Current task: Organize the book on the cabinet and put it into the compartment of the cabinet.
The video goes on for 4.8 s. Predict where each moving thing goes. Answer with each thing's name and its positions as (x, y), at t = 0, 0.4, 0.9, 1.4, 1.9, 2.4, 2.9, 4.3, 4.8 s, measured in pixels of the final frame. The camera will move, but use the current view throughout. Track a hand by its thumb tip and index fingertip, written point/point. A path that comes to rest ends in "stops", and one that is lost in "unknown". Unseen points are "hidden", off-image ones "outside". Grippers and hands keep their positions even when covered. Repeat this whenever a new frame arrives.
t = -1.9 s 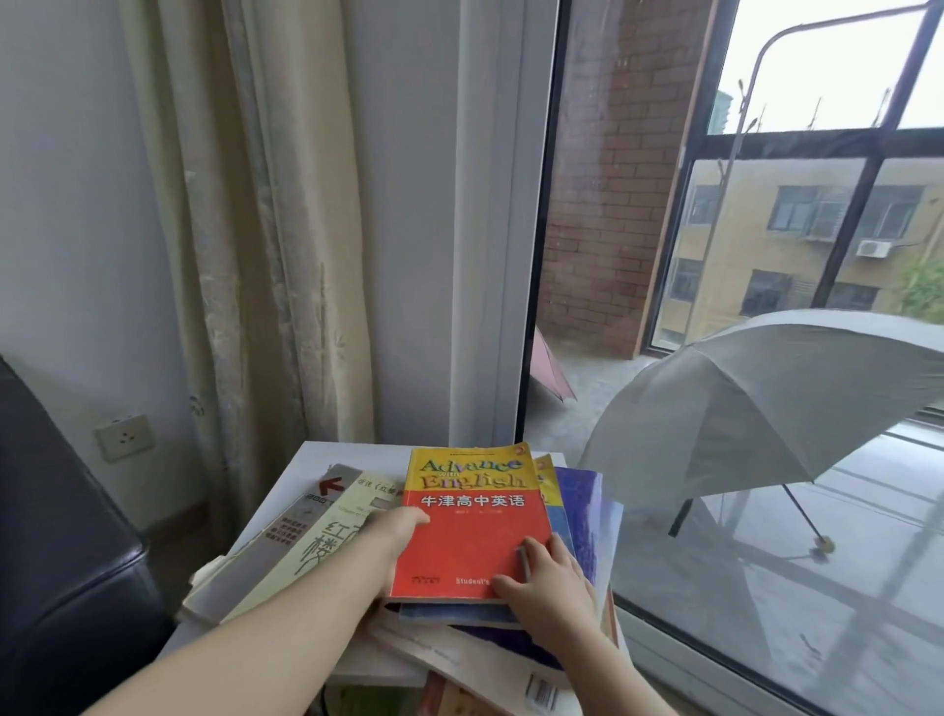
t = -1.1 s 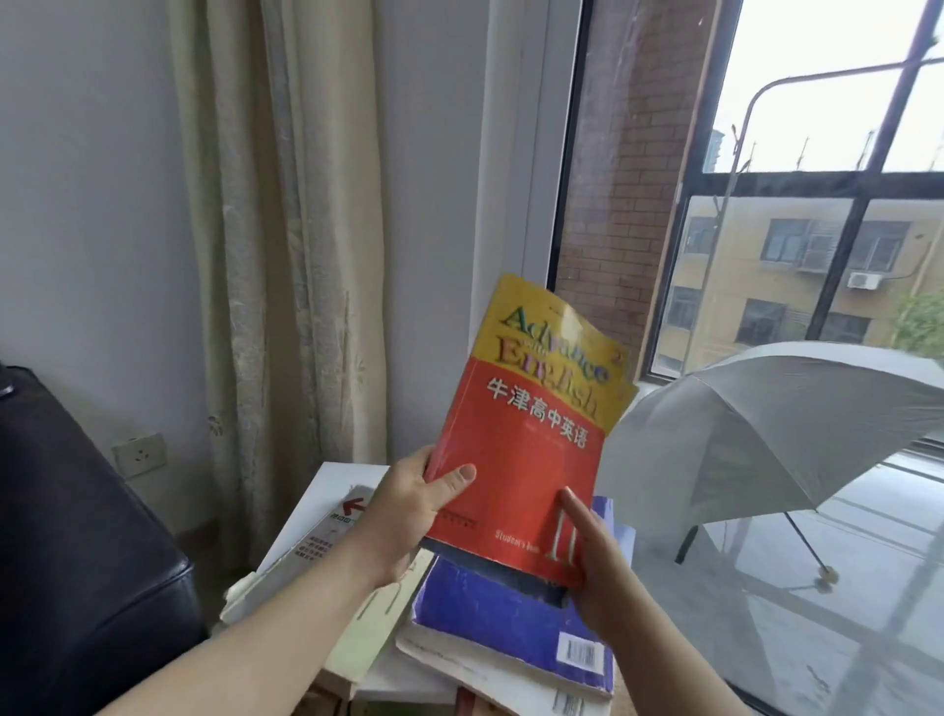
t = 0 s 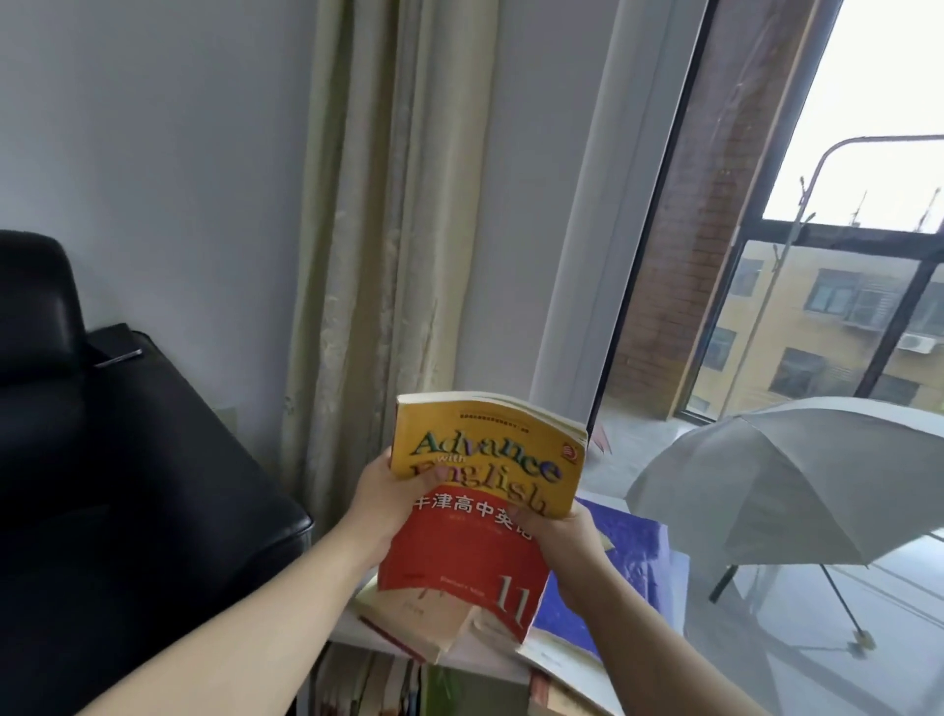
red and yellow English textbook: (475, 514) (465, 565) outside outside outside outside outside outside outside
left hand: (448, 471)/(442, 454) (429, 522)/(421, 491) outside outside outside outside outside/(436, 653) outside outside
right hand: (504, 512)/(506, 495) (503, 570)/(508, 544) outside outside outside outside outside outside/(433, 702) outside/(433, 695)

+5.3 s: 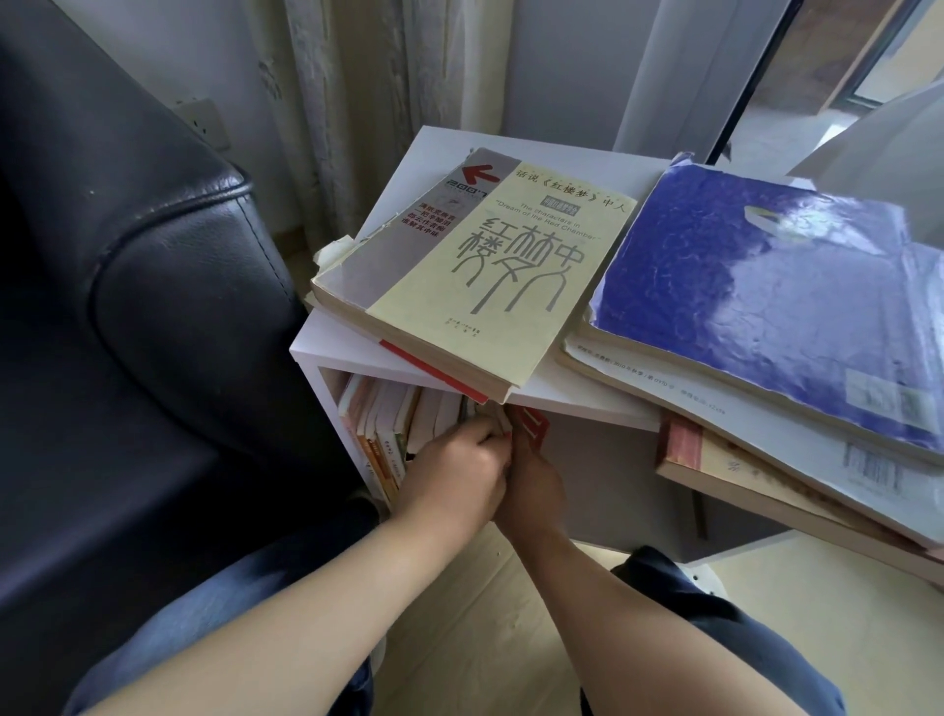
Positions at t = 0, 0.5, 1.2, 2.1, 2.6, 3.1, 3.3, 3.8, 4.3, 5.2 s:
red and yellow English textbook: (524, 431) (522, 439) (524, 475) (535, 461) stops
blue and yellow English textbook: (492, 462) (491, 465) (500, 490) (504, 473) stops
purple and light blue math textbook: (767, 298) (767, 298) (767, 298) (767, 298) (785, 280) (859, 248) (888, 62) (558, 203) (554, 217) (534, 222)
white and lavender physics textbook: (774, 431) (774, 431) (774, 431) (774, 431) (774, 431) (774, 431) (774, 431) (774, 431) (885, 339) hidden
left hand: (482, 505)/(496, 486) (459, 512)/(491, 436) (487, 450)/(501, 398) (532, 332)/(523, 263) (530, 357)/(514, 284) (509, 373)/(510, 291) (530, 363)/(510, 297) (461, 228)/(422, 241) (442, 287)/(419, 265) (403, 280)/(409, 290)
right hand: (488, 465)/(502, 408) (453, 505)/(493, 412) (558, 483)/(537, 453) (640, 334)/(698, 282) (741, 308)/(720, 259) (856, 257)/(797, 248) outside (629, 330)/(647, 291) (609, 375)/(663, 282) outside

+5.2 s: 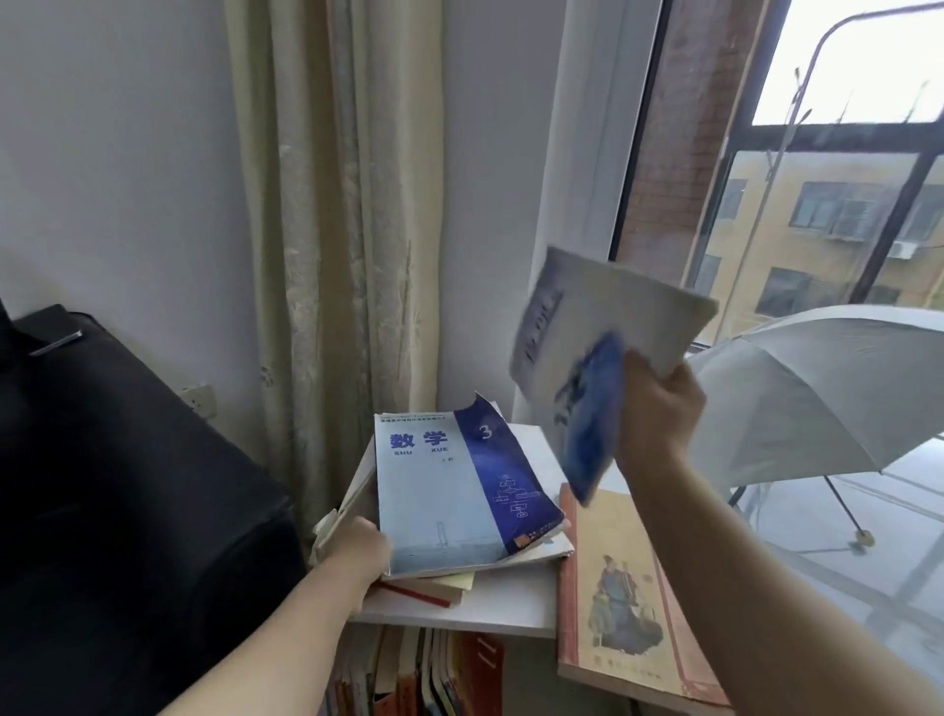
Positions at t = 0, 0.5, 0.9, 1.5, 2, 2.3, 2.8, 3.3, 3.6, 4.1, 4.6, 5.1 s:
purple and light blue math textbook: (460, 490) (393, 546) (392, 513) (442, 670) (412, 400) (386, 165) (456, 301) (450, 345) (450, 201) (460, 283) (471, 287) (484, 293)
white and lavender physics textbook: (593, 362) (460, 488) (472, 490) (434, 592) (431, 610) (452, 426) (447, 526) (438, 557) (448, 436) (454, 491) (439, 479) (468, 490)
left hand: (377, 540)/(379, 545) (389, 478)/(383, 519) (412, 528)/(386, 523) (361, 647)/(365, 647) (358, 615)/(349, 601) (360, 472)/(334, 448) (378, 398)/(358, 376) (394, 446)/(379, 425) (380, 342)/(363, 316) (394, 414)/(377, 399) (386, 381)/(371, 361) (407, 394)/(391, 379)
right hand: (625, 354)/(620, 364) (512, 534)/(526, 516) (521, 537)/(525, 522) (538, 592)/(535, 596) (482, 571)/(532, 546) (541, 400)/(566, 396) (520, 381)/(536, 377) (503, 424)/(512, 413) (519, 311)/(537, 302) (503, 388)/(515, 375) (503, 370)/(512, 361) (520, 383)/(530, 379)

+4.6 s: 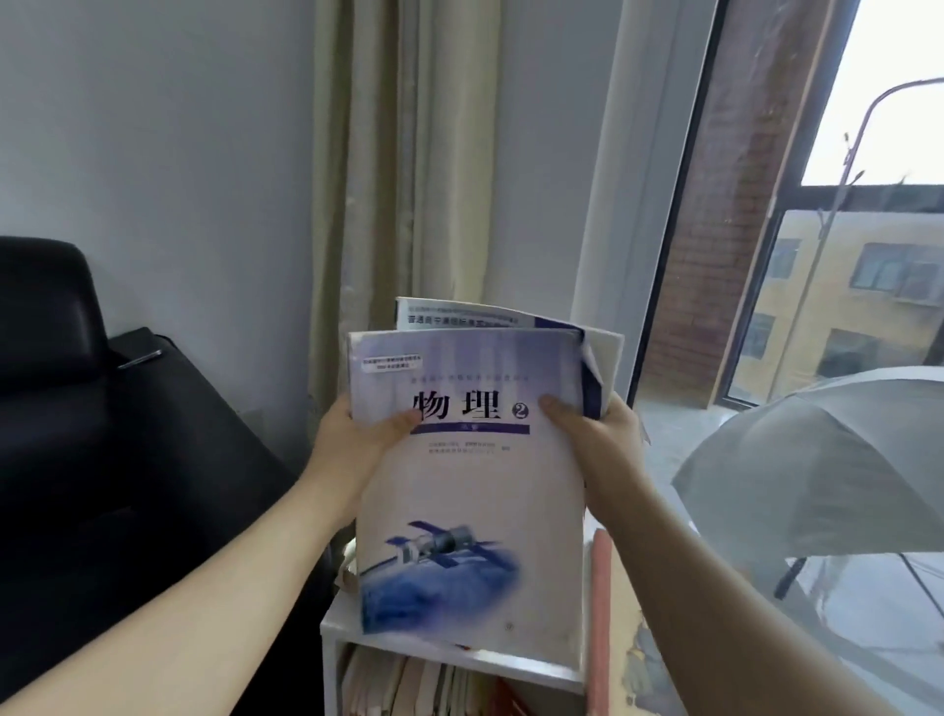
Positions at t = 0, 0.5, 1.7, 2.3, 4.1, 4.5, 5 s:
red and yellow English textbook: (519, 701) (519, 701) (519, 701) hidden outside outside outside
purple and light blue math textbook: (509, 322) (521, 327) (648, 368) hidden outside outside outside
white and lavender physics textbook: (469, 490) (495, 495) (631, 583) outside outside outside outside
left hand: (424, 404)/(412, 384) (443, 416)/(429, 401) (562, 495)/(557, 480) outside outside outside outside
right hand: (536, 400)/(545, 392) (551, 413)/(562, 409) (689, 557)/(698, 530) outside outside outside outside

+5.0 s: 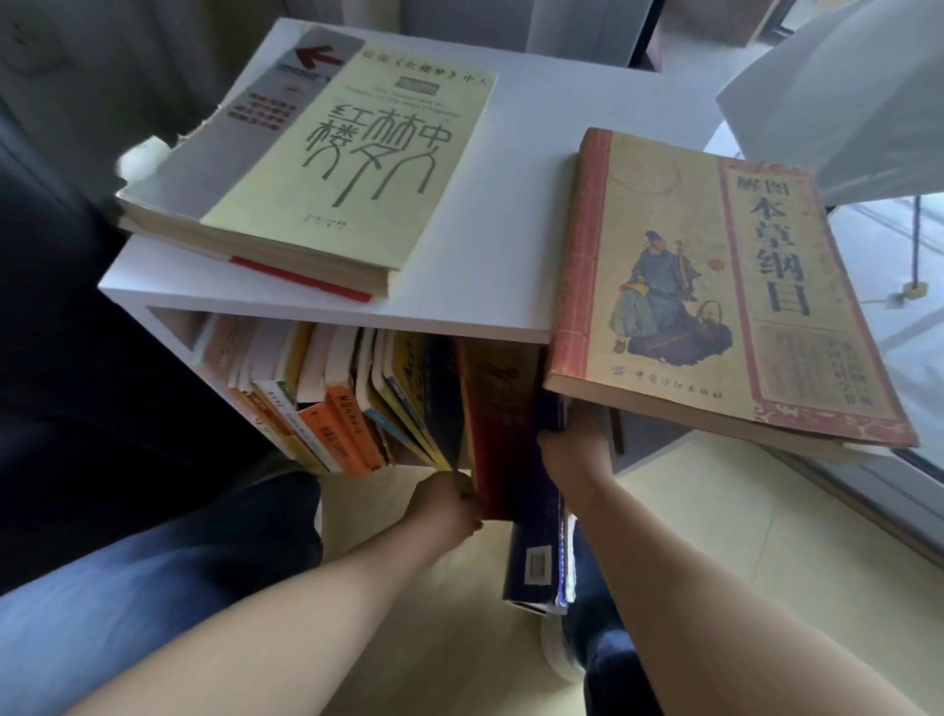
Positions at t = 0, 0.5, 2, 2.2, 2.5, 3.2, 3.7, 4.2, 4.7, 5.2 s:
red and yellow English textbook: (499, 428) (511, 445) (494, 426) (492, 412) (479, 402) (452, 385) (450, 413) (426, 441) (426, 434) (422, 441)
purple and light blue math textbook: (541, 517) (518, 518) (506, 371) (525, 364) (515, 366) (464, 378) (458, 402) (425, 426) (432, 422) (423, 427)
white and lavender physics textbook: (568, 561) (540, 554) (519, 370) (511, 371) (498, 373) (471, 375) (465, 400) (446, 394) (467, 403) (451, 398)
left hand: (477, 500)/(481, 504) (484, 555)/(479, 565) (382, 397)/(405, 354) (402, 399)/(418, 331) (412, 389)/(389, 340) (420, 388)/(399, 344) (427, 365)/(407, 340) (401, 399)/(393, 382) (418, 392)/(402, 367) (393, 433)/(394, 364)
right hand: (548, 438)/(548, 422) (522, 437)/(518, 421) (513, 400)/(512, 385) (516, 373)/(524, 362) (504, 370)/(524, 346) (475, 408)/(474, 379) (488, 450)/(487, 417) (446, 445)/(452, 405) (438, 447)/(451, 404) (460, 458)/(446, 402)

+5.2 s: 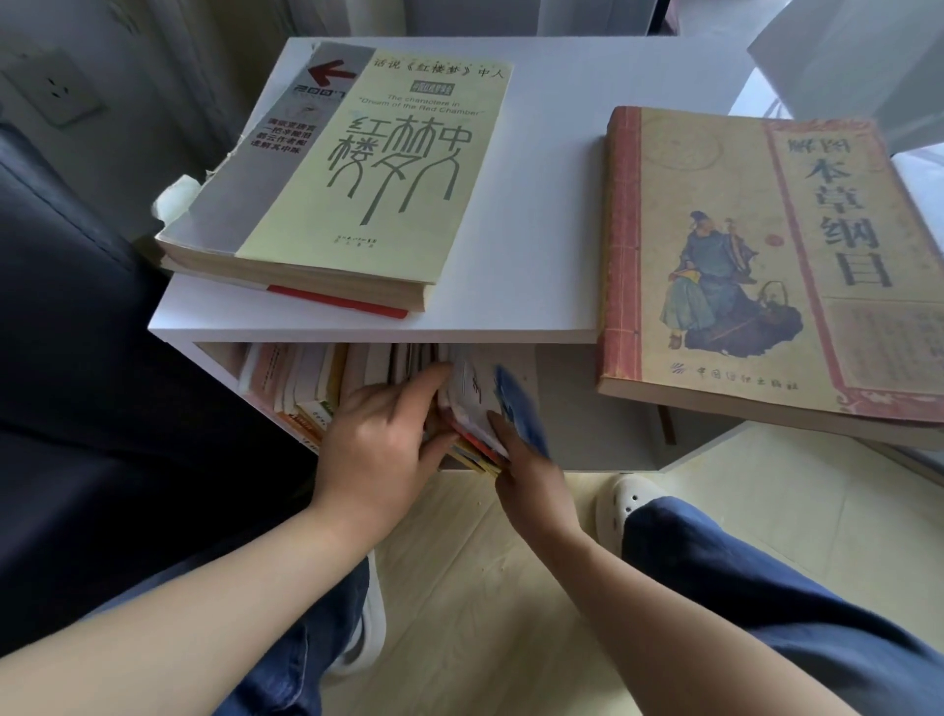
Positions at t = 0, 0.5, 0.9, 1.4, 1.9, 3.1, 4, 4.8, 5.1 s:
red and yellow English textbook: (469, 447) (474, 451) (473, 451) (480, 461) hidden hidden (471, 472) stops
purple and light blue math textbook: (469, 433) (473, 435) (470, 434) (477, 446) hidden hidden (478, 454) (493, 489) (493, 489)
white and lavender physics textbook: (494, 402) (491, 401) (496, 401) (488, 407) (475, 409) (478, 408) (488, 417) (497, 453) (497, 453)
left hand: (440, 443)/(436, 374) (466, 414)/(430, 374) (454, 423)/(443, 384) (442, 437)/(434, 402) (457, 434)/(440, 412) (459, 416)/(455, 408) (447, 456)/(454, 404) (430, 301)/(429, 188) (440, 317)/(420, 207)
right hand: (508, 460)/(488, 404) (482, 454)/(483, 405) (487, 451)/(484, 410) (517, 449)/(499, 429) (486, 411)/(487, 422) (521, 446)/(518, 437) (550, 444)/(554, 448) (606, 426)/(664, 261) (637, 339)/(625, 247)

